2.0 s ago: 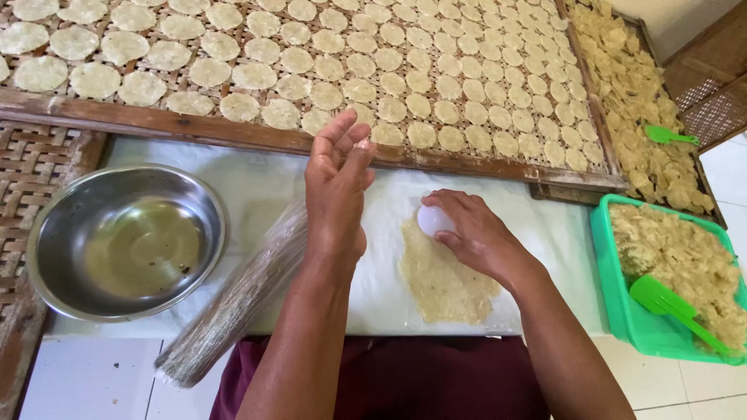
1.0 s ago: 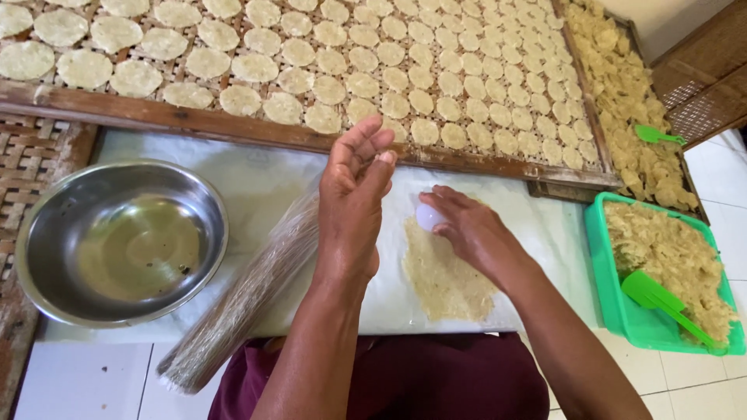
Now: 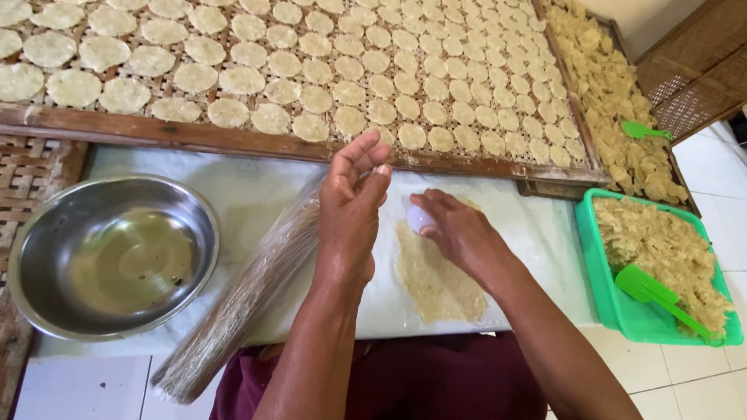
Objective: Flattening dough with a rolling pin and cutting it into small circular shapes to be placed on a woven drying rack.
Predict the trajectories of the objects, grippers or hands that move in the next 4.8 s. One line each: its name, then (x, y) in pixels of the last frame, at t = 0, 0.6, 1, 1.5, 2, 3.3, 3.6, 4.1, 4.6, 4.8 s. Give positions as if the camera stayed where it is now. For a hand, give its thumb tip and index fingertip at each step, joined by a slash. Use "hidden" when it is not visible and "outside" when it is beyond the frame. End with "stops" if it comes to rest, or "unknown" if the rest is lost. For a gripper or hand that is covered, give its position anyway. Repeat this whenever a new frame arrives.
small white plastic round cutter: (423, 217) (446, 199) (464, 219) (455, 219) (455, 217) (496, 217) (439, 242) (419, 247) stops
left hand: (387, 171)/(373, 136) (397, 173)/(385, 140) (397, 171)/(383, 136) (403, 172)/(392, 138) (404, 173)/(391, 138) (392, 175)/(379, 131) stops
right hand: (422, 233)/(415, 200) (453, 213)/(442, 176) (465, 232)/(456, 200) (458, 229)/(447, 202) (460, 229)/(451, 199) (498, 228)/(494, 196) (445, 264)/(430, 228) (425, 268)/(409, 233) stops

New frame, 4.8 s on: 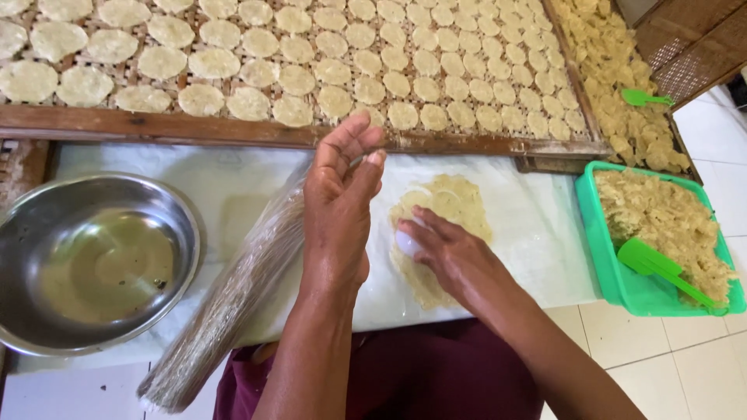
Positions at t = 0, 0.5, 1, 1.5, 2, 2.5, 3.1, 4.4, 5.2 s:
small white plastic round cutter: (412, 239) (413, 238) (482, 223) (452, 234) (452, 234) (452, 234) (497, 218) (455, 234) (455, 235)
left hand: (379, 162)/(366, 120) (384, 162)/(373, 120) (386, 161)/(371, 121) (395, 166)/(379, 126) (395, 164)/(382, 123) (398, 165)/(385, 125) (406, 170)/(389, 128) (405, 166)/(389, 125) (409, 167)/(395, 127)
right hand: (419, 257)/(404, 222) (418, 260)/(403, 222) (482, 235)/(472, 201) (454, 256)/(442, 221) (454, 254)/(442, 218) (455, 252)/(442, 217) (497, 233)/(494, 195) (458, 253)/(445, 220) (458, 255)/(445, 220)

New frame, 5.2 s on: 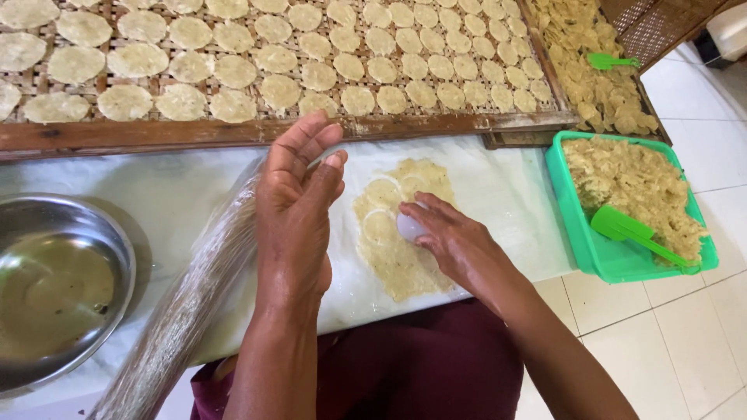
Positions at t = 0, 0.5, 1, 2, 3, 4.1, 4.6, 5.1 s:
small white plastic round cutter: (414, 223) (475, 205) (447, 208) (446, 211) (410, 252) (381, 261) stops
left hand: (339, 160)/(325, 117) (334, 162)/(318, 117) (339, 161)/(322, 117) (336, 160)/(316, 114) (332, 163)/(314, 116) (324, 162)/(309, 116) stops
right hand: (419, 244)/(404, 209) (477, 216)/(472, 181) (452, 216)/(441, 189) (453, 225)/(435, 193) (414, 260)/(399, 234) (389, 283)/(371, 246) (394, 284)/(367, 257) (386, 285)/(367, 249)

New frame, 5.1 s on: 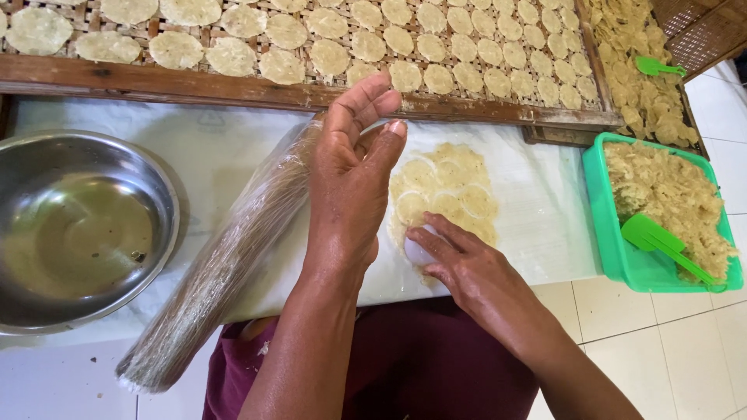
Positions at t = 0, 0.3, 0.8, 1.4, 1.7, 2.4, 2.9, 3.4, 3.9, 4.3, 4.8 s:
small white plastic round cutter: (423, 246) (463, 225) (427, 247) (427, 243) (425, 251) (486, 246) (475, 247) (479, 247) (477, 244) (479, 243) (563, 220)
left hand: (401, 136)/(386, 82) (400, 137)/(385, 84) (403, 137)/(389, 85) (403, 138)/(387, 86) (405, 138)/(390, 83) (418, 143)/(401, 88) (421, 140)/(403, 87) (423, 138)/(407, 86) (425, 137)/(409, 85) (426, 140)/(412, 87) (437, 140)/(415, 93)
right hand: (428, 272)/(411, 234) (461, 254)/(457, 206) (433, 270)/(417, 237) (441, 268)/(416, 238) (435, 272)/(415, 238) (487, 270)/(479, 230) (478, 263)/(463, 234) (485, 263)/(463, 234) (481, 262)/(465, 228) (480, 256)/(466, 226) (568, 241)/(572, 201)

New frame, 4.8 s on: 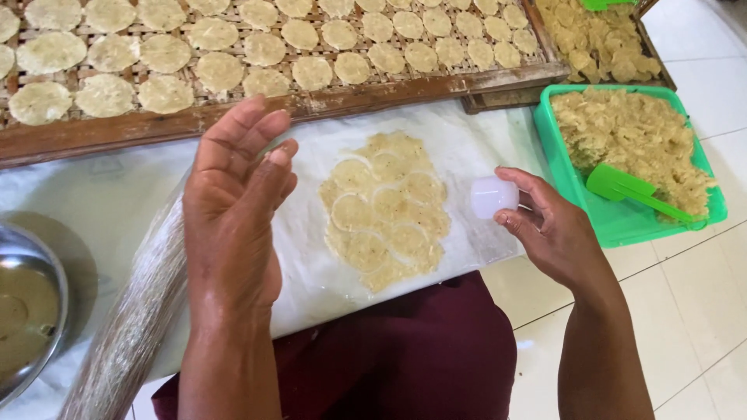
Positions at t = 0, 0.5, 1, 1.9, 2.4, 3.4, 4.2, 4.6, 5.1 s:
small white plastic round cutter: (494, 198) (499, 177) (469, 198) (435, 215) (434, 217) (503, 195) stops
left hand: (291, 158)/(265, 108) (292, 158)/(272, 108) (305, 157)/(280, 108) (303, 158)/(277, 104) (306, 159)/(279, 104) (308, 161)/(282, 108) (315, 164)/(284, 107) stops
right hand: (500, 220)/(501, 176) (509, 196)/(503, 162) (469, 216)/(464, 177) (433, 237)/(423, 201) (438, 238)/(426, 204) (510, 213)/(505, 176) (441, 240)/(440, 227) (446, 225)/(439, 211) (442, 239)/(436, 218)

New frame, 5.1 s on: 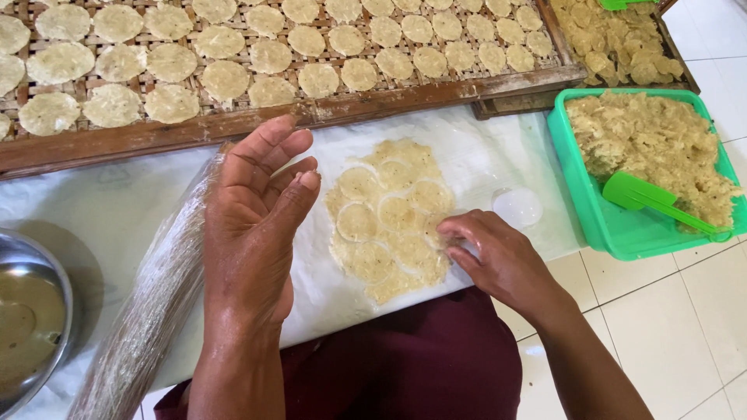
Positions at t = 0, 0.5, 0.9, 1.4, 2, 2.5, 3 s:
thin round dough disc: (439, 229) (439, 229) (442, 228) (443, 219) (457, 212) (450, 215) (416, 266)
left hand: (317, 183)/(289, 128) (315, 184)/(287, 128) (314, 185)/(288, 126) (315, 185)/(289, 128) (325, 186)/(305, 130) (394, 210)/(412, 180) (355, 316)/(384, 270)
right hand: (449, 254)/(443, 231) (458, 237)/(440, 223) (451, 255)/(446, 238) (454, 230)/(452, 221) (477, 217)/(476, 193) (486, 231)/(475, 200) (458, 302)/(437, 255)

